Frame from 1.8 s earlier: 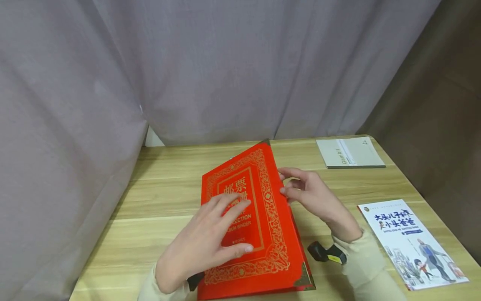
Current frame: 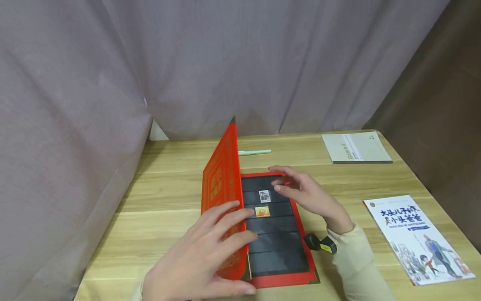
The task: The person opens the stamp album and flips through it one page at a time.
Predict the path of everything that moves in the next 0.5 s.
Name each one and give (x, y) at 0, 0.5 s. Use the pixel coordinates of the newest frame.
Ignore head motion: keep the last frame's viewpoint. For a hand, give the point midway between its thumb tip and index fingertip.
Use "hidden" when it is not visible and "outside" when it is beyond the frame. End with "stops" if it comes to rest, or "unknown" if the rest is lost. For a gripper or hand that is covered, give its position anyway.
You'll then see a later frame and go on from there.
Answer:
left hand: (266, 261) (251, 258)

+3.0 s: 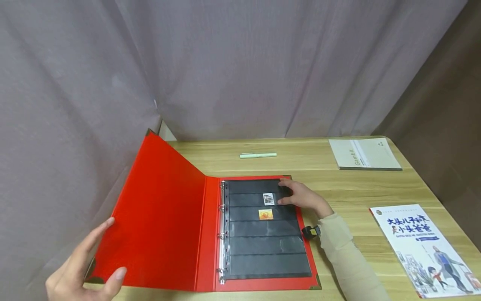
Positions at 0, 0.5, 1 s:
left hand: (126, 238) (114, 237) (113, 242)

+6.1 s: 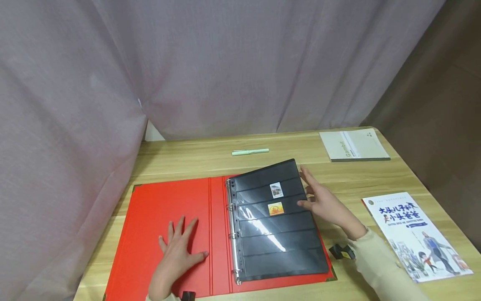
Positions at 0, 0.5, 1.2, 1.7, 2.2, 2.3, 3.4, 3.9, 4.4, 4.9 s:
right hand: (307, 183) (308, 194) (307, 193) (296, 188) (276, 184) (274, 184) (243, 185) (233, 190) (229, 193) (215, 194)

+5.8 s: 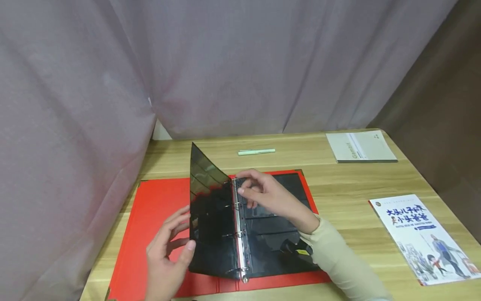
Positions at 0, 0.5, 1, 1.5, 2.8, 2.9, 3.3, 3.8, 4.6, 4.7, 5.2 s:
left hand: (201, 226) (175, 232) (168, 235) (176, 240) (183, 244) (183, 241) (200, 232) (212, 234) (214, 238) stops
right hand: (245, 185) (284, 181) (295, 187) (296, 189) (297, 190) (296, 190) (296, 191) (296, 191) (299, 185) (299, 185) (304, 188)

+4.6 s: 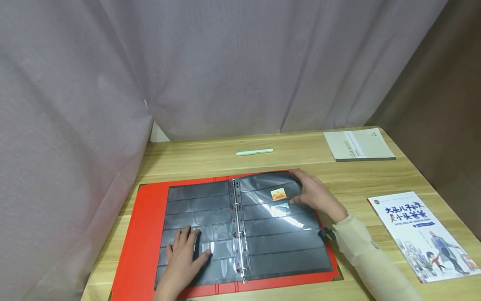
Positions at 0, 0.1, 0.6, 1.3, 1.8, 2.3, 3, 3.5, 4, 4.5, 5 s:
left hand: (213, 239) (213, 240) (214, 241) (215, 243) (215, 242) (215, 242) (215, 242) (215, 242) (214, 241) (215, 222) (231, 210)
right hand: (297, 185) (298, 185) (303, 188) (312, 190) (313, 195) (311, 190) (288, 185) (268, 185) (249, 188) (234, 188) (225, 191)

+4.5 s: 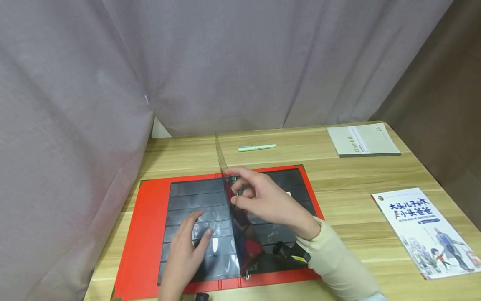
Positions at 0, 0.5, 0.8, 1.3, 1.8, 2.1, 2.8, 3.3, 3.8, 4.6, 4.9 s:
left hand: (217, 219) (233, 207) (231, 207) (208, 214) (187, 218) (174, 219) (168, 225) (175, 228) (181, 237) (207, 232) (216, 235)
right hand: (236, 185) (227, 189) (231, 186) (258, 180) (276, 176) (287, 177) (299, 180) stops

